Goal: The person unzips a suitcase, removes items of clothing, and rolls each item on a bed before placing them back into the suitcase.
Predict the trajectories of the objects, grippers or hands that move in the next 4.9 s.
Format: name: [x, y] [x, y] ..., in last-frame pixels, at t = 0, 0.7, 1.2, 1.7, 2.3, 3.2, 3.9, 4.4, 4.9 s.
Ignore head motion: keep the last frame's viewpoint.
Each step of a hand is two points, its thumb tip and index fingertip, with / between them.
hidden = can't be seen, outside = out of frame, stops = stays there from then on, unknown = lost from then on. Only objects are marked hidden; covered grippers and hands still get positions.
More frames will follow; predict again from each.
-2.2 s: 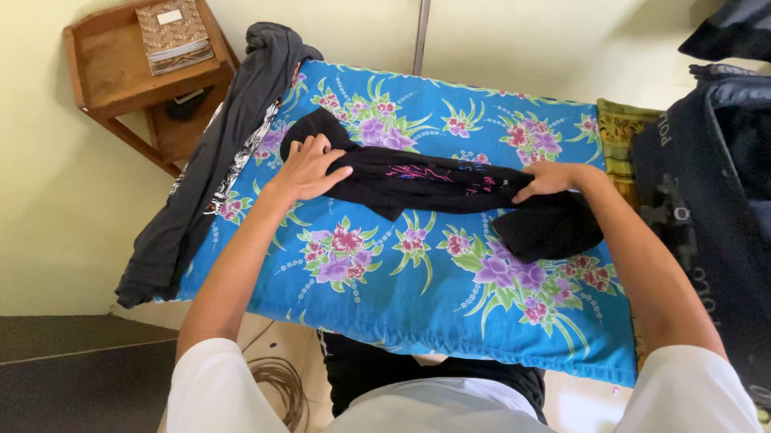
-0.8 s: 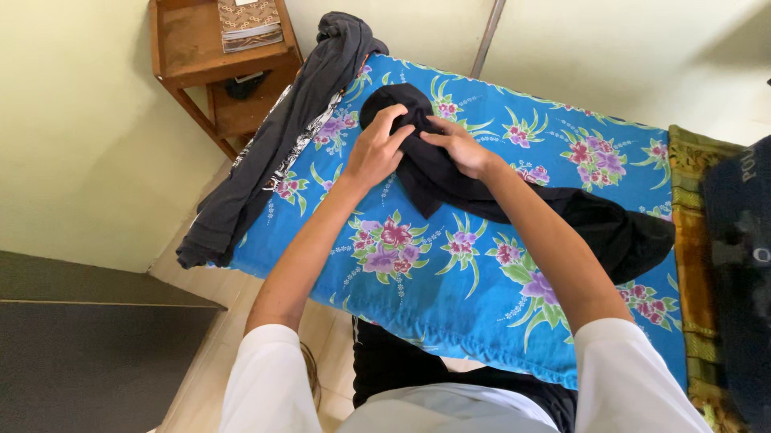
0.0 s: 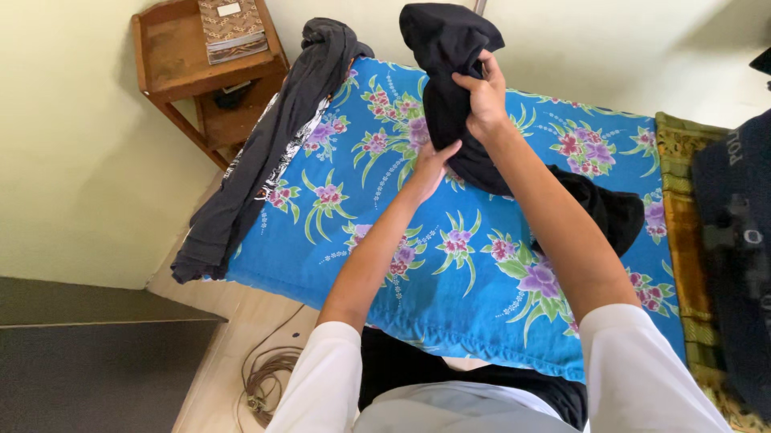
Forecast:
black T-shirt with pink and blue print: [475, 162] [430, 142] [449, 149] [460, 122] [500, 179] [507, 190] [500, 188] [486, 173] [425, 193]
left hand: [461, 146]/[460, 128] [420, 183]/[421, 152] [425, 187]/[404, 161] [405, 150]/[412, 127] [409, 230]/[392, 164] [421, 229]/[414, 199] [414, 226]/[407, 195] [355, 260]/[366, 210] [294, 291]/[289, 243]
right hand: [454, 77]/[466, 54] [487, 90]/[502, 70] [526, 109]/[543, 91] [575, 89]/[601, 59] [594, 153]/[613, 129] [571, 188]/[589, 160] [575, 184]/[593, 153] [605, 109]/[632, 68] [527, 105]/[545, 71]

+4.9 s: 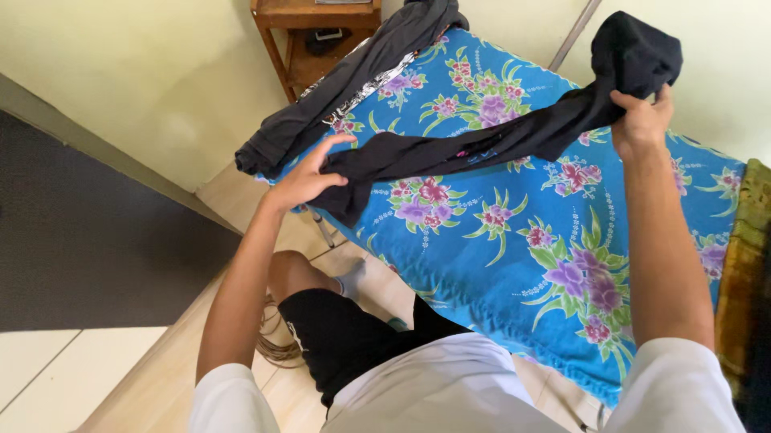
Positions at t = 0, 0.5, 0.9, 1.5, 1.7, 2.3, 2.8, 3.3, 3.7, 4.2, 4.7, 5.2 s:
black T-shirt with pink and blue print: [488, 143] [436, 128] [416, 87] [377, 75] [377, 73] [376, 78] [380, 82] [381, 81] [378, 79] [376, 56] [378, 47] [378, 54]
left hand: [344, 189]/[355, 143] [300, 160]/[301, 148] [276, 127]/[285, 101] [245, 90]/[269, 68] [268, 93]/[270, 80] [291, 84]/[292, 53] [303, 105]/[298, 64] [301, 113]/[299, 68] [301, 112]/[298, 68] [296, 119]/[283, 67] [286, 131]/[243, 92] [256, 139]/[241, 105]
right hand: [613, 94]/[644, 65] [556, 76]/[581, 59] [521, 12]/outside outside outside [393, 2]/outside [388, 12]/outside [386, 10]/outside outside [296, 64]/[293, 56] [297, 66]/[295, 61] [303, 78]/[298, 64]

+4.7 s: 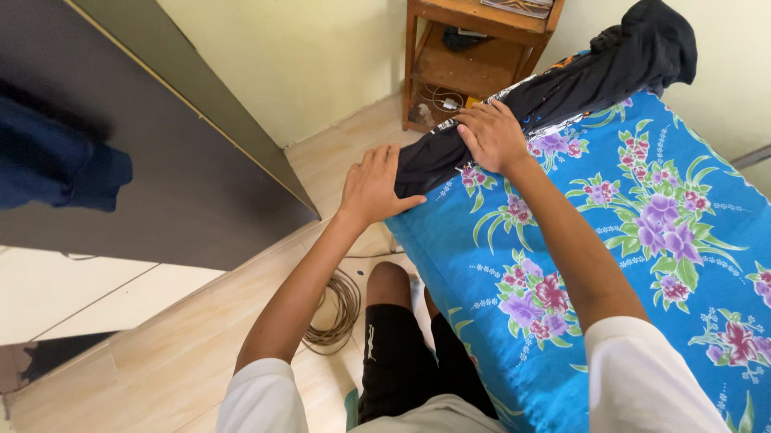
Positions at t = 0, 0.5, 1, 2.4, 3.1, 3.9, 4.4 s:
black T-shirt with pink and blue print: [542, 103] [538, 110] [528, 117] stops
left hand: [422, 202]/[394, 145] [387, 196]/[387, 161] [400, 178]/[386, 143] [403, 220]/[387, 185] [493, 295]/[492, 288] [571, 334]/[575, 327] [639, 373]/[644, 367]
right hand: [461, 129]/[458, 119] [459, 139]/[458, 117] [421, 150]/[416, 128] [434, 235]/[441, 204] [554, 323]/[557, 318] outside outside

